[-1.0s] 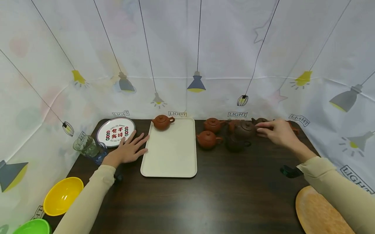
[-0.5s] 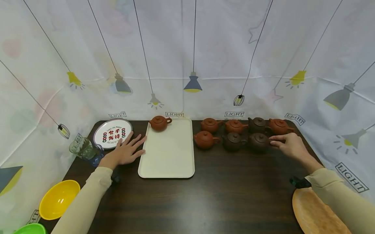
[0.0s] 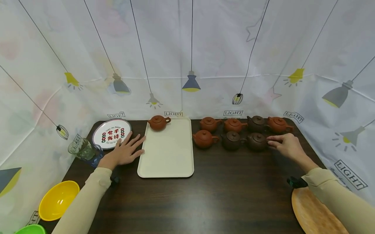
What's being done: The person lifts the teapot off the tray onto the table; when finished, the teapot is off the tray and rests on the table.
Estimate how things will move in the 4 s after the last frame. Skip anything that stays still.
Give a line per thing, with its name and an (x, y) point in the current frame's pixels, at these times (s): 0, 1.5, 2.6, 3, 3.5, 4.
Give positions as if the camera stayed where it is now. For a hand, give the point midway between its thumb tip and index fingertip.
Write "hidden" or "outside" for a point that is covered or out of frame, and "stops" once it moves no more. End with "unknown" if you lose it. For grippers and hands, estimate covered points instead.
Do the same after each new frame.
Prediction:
reddish-brown clay teapot: (158, 123) (158, 123) (158, 123) (160, 126) (189, 120) (260, 125)
right hand: (271, 140) (193, 117) (173, 122) (175, 123) (206, 118) (277, 125)

